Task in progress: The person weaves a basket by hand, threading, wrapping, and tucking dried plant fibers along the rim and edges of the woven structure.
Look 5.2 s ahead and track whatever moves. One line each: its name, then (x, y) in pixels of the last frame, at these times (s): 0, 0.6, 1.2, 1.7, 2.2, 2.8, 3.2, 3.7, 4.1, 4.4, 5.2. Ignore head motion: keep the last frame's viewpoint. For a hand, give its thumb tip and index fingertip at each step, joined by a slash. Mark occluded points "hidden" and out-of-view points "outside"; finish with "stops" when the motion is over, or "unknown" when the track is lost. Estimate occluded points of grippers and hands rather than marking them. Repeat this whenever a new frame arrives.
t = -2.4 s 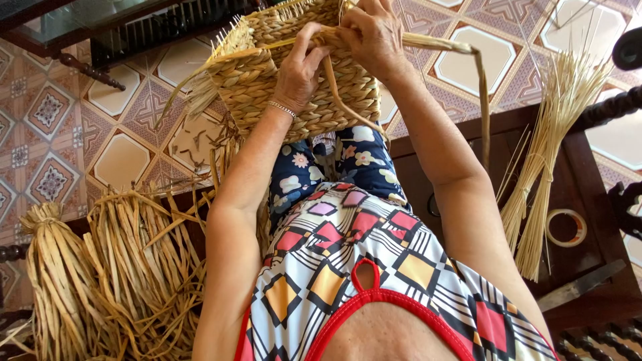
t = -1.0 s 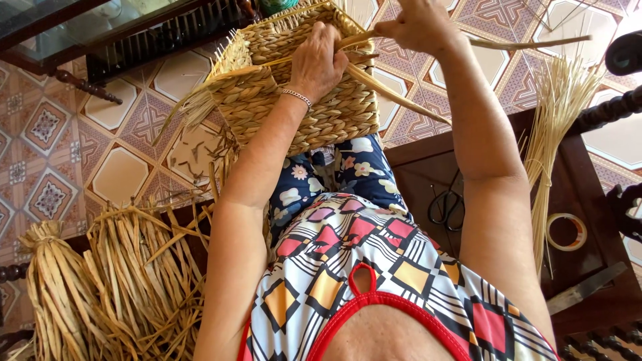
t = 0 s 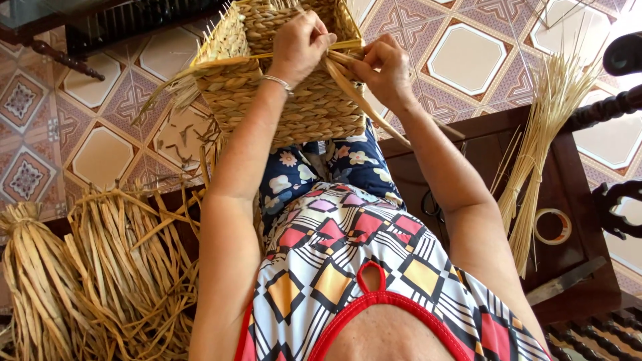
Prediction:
woven rectangular basket: (281, 70) (289, 76) (293, 78) (293, 78) (293, 78) (292, 80) (294, 80) (288, 84) (287, 81) (282, 81) (280, 76)
long dried fiber strand: (376, 115) (366, 98) (460, 74) (451, 64) (451, 72) (403, 84) (432, 96) (428, 91) (421, 124) hidden hidden
short dried fiber strand: (346, 60) (359, 63) (356, 72) (390, 82) (370, 103) (420, 72) (362, 59) (364, 100) (357, 95) (361, 93) (363, 77)
left hand: (335, 36)/(324, 36) (340, 44)/(332, 31) (349, 54)/(350, 58) (357, 57)/(356, 55) (357, 58)/(363, 56) (354, 58)/(355, 51) (349, 64)/(353, 56) (347, 46)/(350, 50) (350, 48)/(352, 50) (345, 34)/(347, 27) (357, 54)/(361, 54)
right hand: (355, 59)/(367, 65) (370, 75)/(384, 71) (382, 57)/(378, 58) (384, 54)/(384, 53) (375, 142)/(384, 140) (422, 47)/(425, 32) (358, 81)/(358, 66) (353, 86)/(359, 65) (356, 84)/(355, 61) (361, 78)/(358, 60) (371, 69)/(370, 64)

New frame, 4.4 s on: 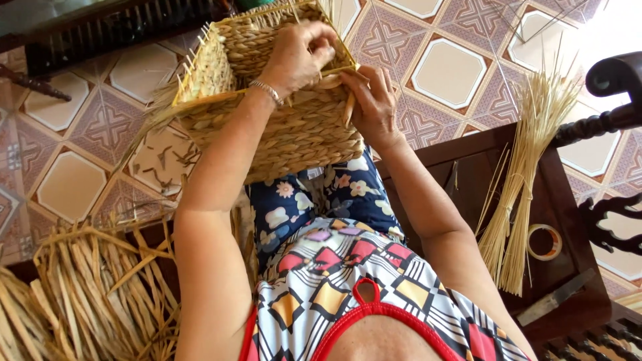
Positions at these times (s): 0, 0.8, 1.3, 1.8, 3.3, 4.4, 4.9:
woven rectangular basket: (269, 94) (265, 89) (264, 86) (265, 88) (272, 74) (266, 82) (263, 86)
long dried fiber strand: hidden hidden (374, 107) (374, 107) (379, 106) (460, 98) (398, 102)
short dried fiber strand: (348, 105) (350, 90) (340, 90) (341, 88) (391, 49) (381, 37) (363, 76)
left hand: (330, 46)/(331, 40) (342, 66)/(346, 66) (340, 60)/(329, 62) (343, 61)/(336, 58) (342, 81)/(349, 55) (340, 76)/(337, 75) (341, 75)/(332, 82)
right hand: (348, 90)/(345, 74) (358, 82)/(357, 78) (354, 62)/(350, 58) (355, 64)/(356, 65) outside/(439, 2) (380, 68)/(385, 63) (377, 68)/(381, 76)

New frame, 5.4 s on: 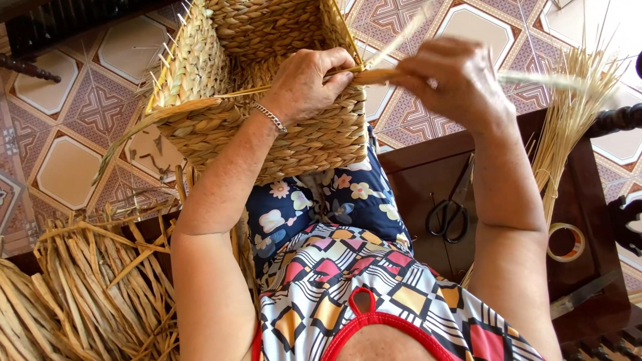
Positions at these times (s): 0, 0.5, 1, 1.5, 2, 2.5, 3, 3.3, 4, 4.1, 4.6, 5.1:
woven rectangular basket: (261, 88) (264, 85) (262, 80) (222, 98) (194, 107) (211, 92) (330, 57) (325, 56) (333, 45) (330, 48) (328, 46) (333, 44)
long dried fiber strand: (401, 40) (401, 34) (370, 55) (325, 67) (223, 116) (227, 120) (325, 88) (320, 90) (342, 40) (373, 53) (353, 73) (271, 75)
short dried fiber strand: (386, 75) (378, 64) (383, 101) (312, 102) (224, 185) (203, 209) (280, 145) (279, 141) (283, 140) (289, 139) (285, 147) (292, 128)
left hand: (352, 76)/(353, 70) (348, 62)/(352, 66) (361, 64)/(342, 67) (237, 77)/(231, 101) (94, 160)/(95, 166) (50, 150)/(64, 151) (197, 79)/(199, 79) (206, 68)/(206, 63) (252, 90)/(236, 86) (245, 80)/(233, 77) (229, 81)/(228, 85) (231, 57)/(226, 48)
right hand: (395, 73)/(402, 72) (393, 58)/(396, 65) (377, 54)/(377, 62) (383, 47)/(374, 65) (313, 29)/(329, 8) (359, 27)/outside (447, 43)/(462, 10) (404, 33)/(408, 8) (237, 45)/(241, 54) (254, 42)/(260, 46) (242, 68)/(264, 61) (250, 97)/(265, 91)

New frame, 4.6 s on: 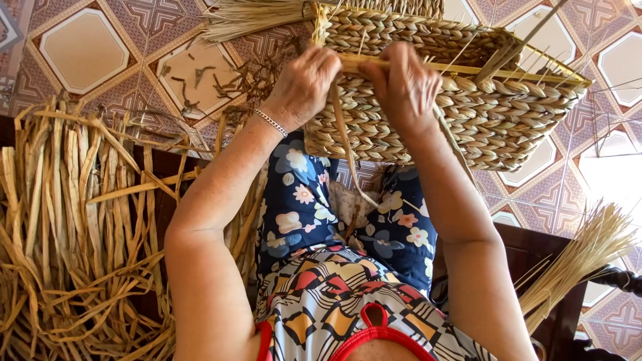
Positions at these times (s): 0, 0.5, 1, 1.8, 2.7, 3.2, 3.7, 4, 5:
woven rectangular basket: (441, 88) (437, 88) (441, 90) (441, 88) (429, 91) (416, 89) (390, 103) (378, 101) (432, 101)
long dried fiber strand: (441, 120) (371, 79) (391, 114) (399, 131) (399, 122) (405, 123) (382, 102) (366, 78) (407, 124)
short dried fiber strand: (346, 145) (356, 132) (372, 62) (379, 81) (388, 75) (384, 72) (374, 72) (372, 67) (413, 92)
thick dried fiber strand: hidden hidden hidden hidden hidden hidden hidden (228, 150) (543, 146)
left hand: (335, 61)/(334, 65) (344, 42)/(347, 33) (349, 89)/(359, 67) (357, 44)/(363, 28) (353, 62)/(345, 58) (349, 48)/(345, 51) (239, 101)/(237, 108) (232, 142)/(226, 140) (337, 50)/(326, 56)
right hand: (365, 61)/(387, 67) (364, 89)/(378, 92) (388, 52)/(395, 57) (388, 79)/(400, 96) (403, 78)/(421, 87) (420, 79)/(431, 81) (390, 100)/(397, 99) (399, 98)/(399, 96) outside/(626, 50)

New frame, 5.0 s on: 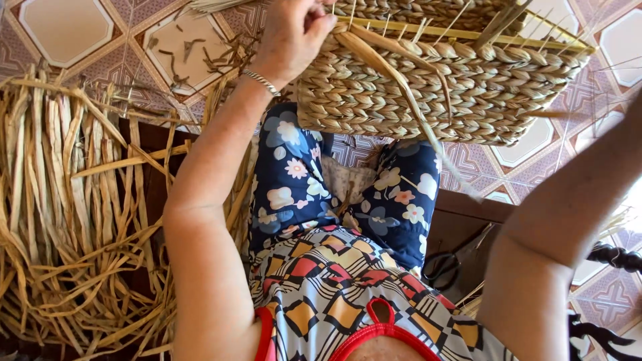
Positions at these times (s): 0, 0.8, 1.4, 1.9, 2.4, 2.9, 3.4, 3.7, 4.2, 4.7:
woven rectangular basket: (436, 70) (438, 48) (440, 50) (437, 53) (442, 53) (444, 55) (440, 55) (442, 57) (442, 55) (436, 55)
long dried fiber strand: (409, 95) (442, 66) (372, 60) (393, 95) (393, 96) (391, 95) (393, 101) (395, 103) (393, 103) (381, 44)
short dried fiber strand: (416, 60) (460, 46) (395, 45) (414, 76) (389, 66) (373, 49) (375, 48) (377, 48) (379, 47) hidden
thick dried fiber strand: (552, 114) (353, 12) (406, 34) (493, 70) (480, 77) (488, 67) (488, 77) (494, 80) (499, 80) (474, 71)
left hand: (335, 15)/(323, 22) (339, 29)/(331, 39) (359, 12)/(361, 1) (358, 33)/(350, 28) (358, 30)/(361, 10) (364, 17)/(362, 16) (358, 30)/(359, 24) (361, 29)/(361, 25) (354, 4)/outside (364, 15)/(373, 26)
right hand: outside (350, 16)/(366, 25) (389, 66)/(400, 62) (413, 10)/(420, 18) (393, 28)/(411, 45) (378, 21)/(394, 39) (388, 23)/(399, 39) (385, 20)/(403, 39) (397, 32)/(412, 45) (406, 43)/(412, 47)

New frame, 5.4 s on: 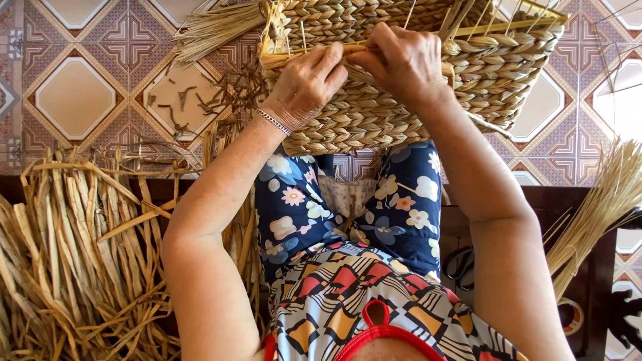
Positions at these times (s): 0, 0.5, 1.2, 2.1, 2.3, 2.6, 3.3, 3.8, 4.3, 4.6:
long dried fiber strand: (441, 68) (362, 83) (450, 120) (391, 100) (382, 92) (375, 98) (374, 103) (369, 83) hidden hidden
short dried fiber strand: hidden hidden hidden (416, 115) (424, 122) (408, 128) (413, 138) (445, 201) (373, 67) (408, 91)
thick dried fiber strand: (471, 118) (369, 69) (446, 79) (468, 106) (456, 92) (459, 95) (468, 135) (452, 99) (368, 48) (451, 142)
left hand: (342, 67)/(337, 70) (336, 37)/(339, 37) (344, 40)/(347, 47) (356, 57)/(341, 56) (350, 64)/(345, 64) (340, 58)/(340, 54) (346, 52)/(340, 50) (363, 23)/(360, 24) (368, 76)/(355, 61) (364, 47)/(366, 45)
right hand: (349, 57)/(374, 49) (367, 64)/(382, 75) (372, 89)/(376, 84) (371, 43)/(383, 44) (368, 39)/(380, 43) (375, 46)/(390, 51) (370, 59)/(392, 73) (372, 94)/(388, 80) (380, 37)/(385, 37) (390, 52)/(400, 45)

